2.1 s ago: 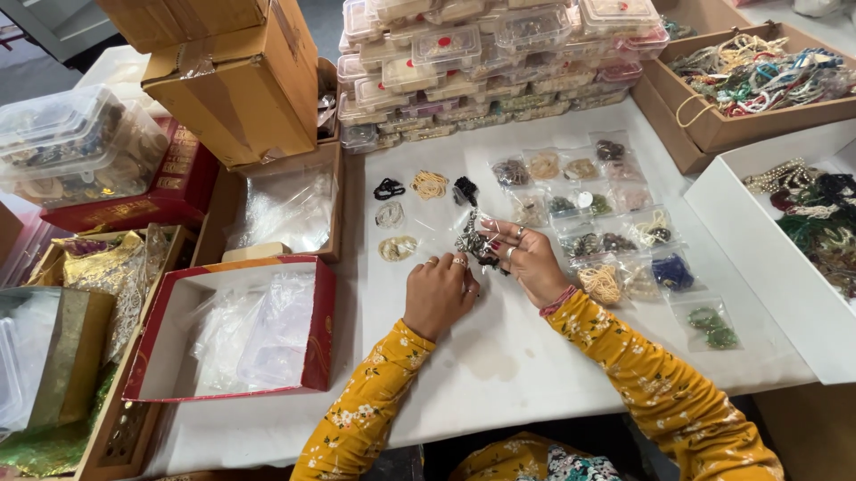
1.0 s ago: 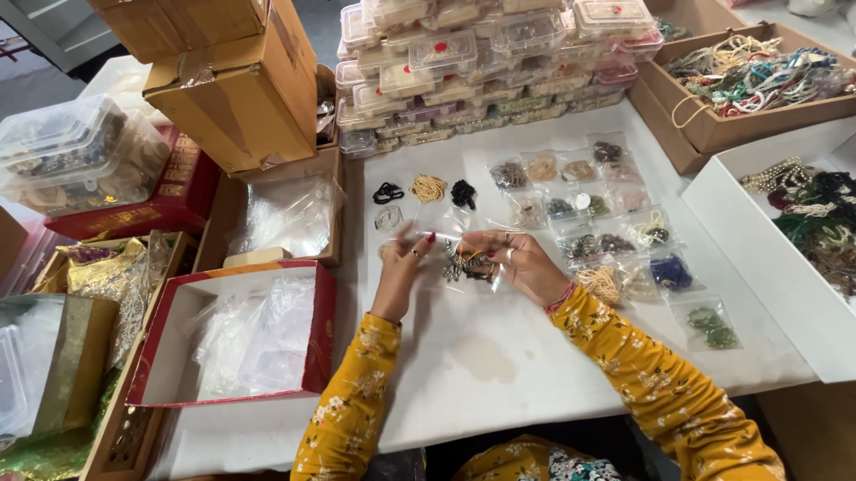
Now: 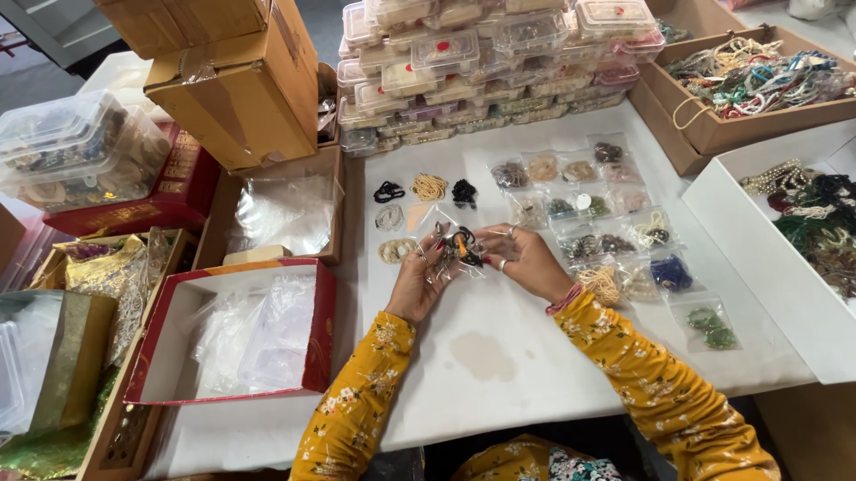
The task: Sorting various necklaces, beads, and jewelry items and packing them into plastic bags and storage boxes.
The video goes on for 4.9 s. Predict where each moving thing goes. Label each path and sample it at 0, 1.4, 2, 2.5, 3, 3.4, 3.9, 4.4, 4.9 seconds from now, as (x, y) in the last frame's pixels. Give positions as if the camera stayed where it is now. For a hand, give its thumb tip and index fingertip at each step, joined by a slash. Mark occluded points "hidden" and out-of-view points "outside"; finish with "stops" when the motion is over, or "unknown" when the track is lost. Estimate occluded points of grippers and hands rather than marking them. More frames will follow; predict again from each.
clear plastic bag of dark beads: (456, 249) (446, 247) (450, 240) (454, 246) (466, 265) (473, 264) (472, 246) (473, 254) (491, 257)
left hand: (438, 247)/(448, 227) (426, 239)/(441, 214) (416, 232)/(444, 211) (431, 238)/(451, 223) (424, 241)/(443, 230) (443, 246)/(454, 229) (439, 243)/(445, 233) (438, 242)/(437, 232) (470, 276)/(471, 249)
right hand: (488, 260)/(477, 234) (486, 256)/(496, 239) (494, 246)/(491, 226) (500, 241)/(483, 234) (502, 241)/(491, 234) (506, 236)/(507, 220) (508, 233)/(503, 225) (510, 229)/(507, 221) (510, 239)/(512, 209)

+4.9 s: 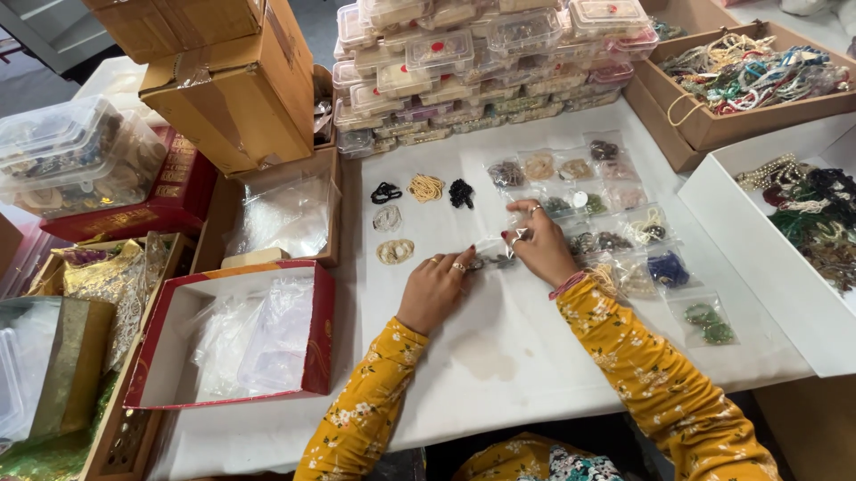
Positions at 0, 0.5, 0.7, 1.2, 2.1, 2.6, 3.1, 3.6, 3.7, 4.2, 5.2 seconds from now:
clear plastic bag of dark beads: (490, 257) (475, 262) (486, 276) (482, 255) (480, 257) (475, 263) (476, 252) (480, 253) (480, 253) (482, 255) (468, 252)
left hand: (469, 276)/(469, 249) (460, 275)/(462, 267) (474, 282)/(478, 271) (464, 259)/(471, 244) (463, 259)/(468, 250) (459, 254)/(476, 252) (463, 264)/(470, 259) (462, 263)/(449, 227) (461, 263)/(448, 219) (484, 285)/(473, 247) (444, 248)/(455, 256)
right hand: (508, 238)/(509, 208) (498, 249)/(496, 242) (507, 233)/(503, 232) (497, 241)/(486, 230) (498, 242)/(494, 224) (489, 255)/(479, 240) (487, 258)/(481, 248) (493, 249)/(488, 228) (497, 248)/(482, 236) (492, 275)/(477, 249) (482, 262)/(470, 240)

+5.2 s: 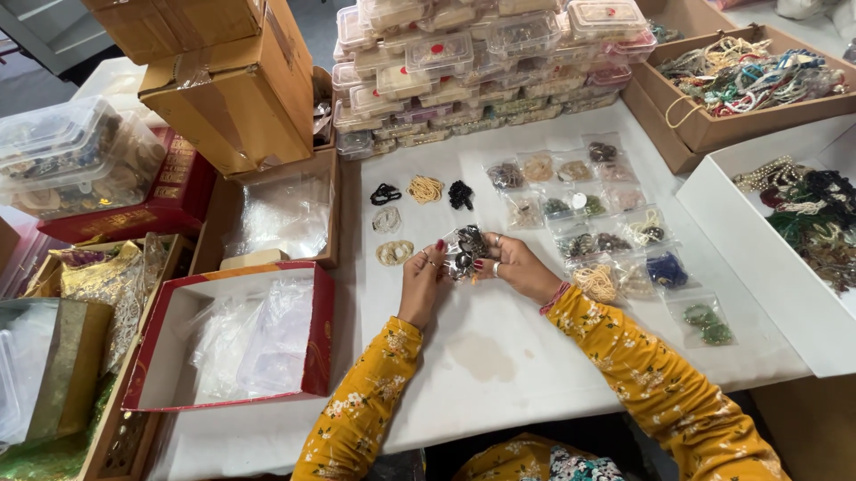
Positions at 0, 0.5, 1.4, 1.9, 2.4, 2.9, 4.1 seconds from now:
left hand: (440, 249)/(451, 256) (442, 249)/(443, 248) (463, 271)/(468, 255) (455, 264)/(458, 254) (442, 256)/(445, 236) (447, 252)/(452, 244) (460, 263)/(458, 242)
right hand: (477, 263)/(466, 241) (476, 265)/(468, 248) (480, 268)/(485, 233) (482, 268)/(476, 244) (492, 251)/(484, 234) stops

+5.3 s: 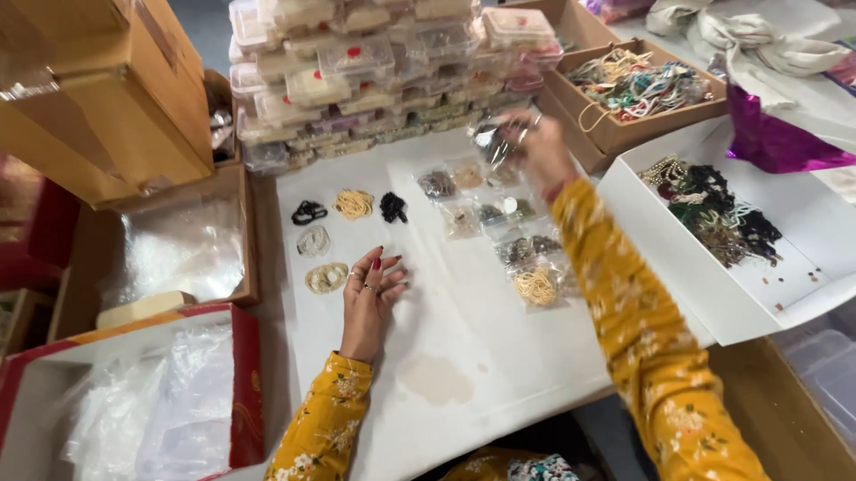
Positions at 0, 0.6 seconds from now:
clear plastic bag of dark beads: (494, 144) (497, 125)
right hand: (505, 133)/(501, 120) (513, 116)/(518, 109)

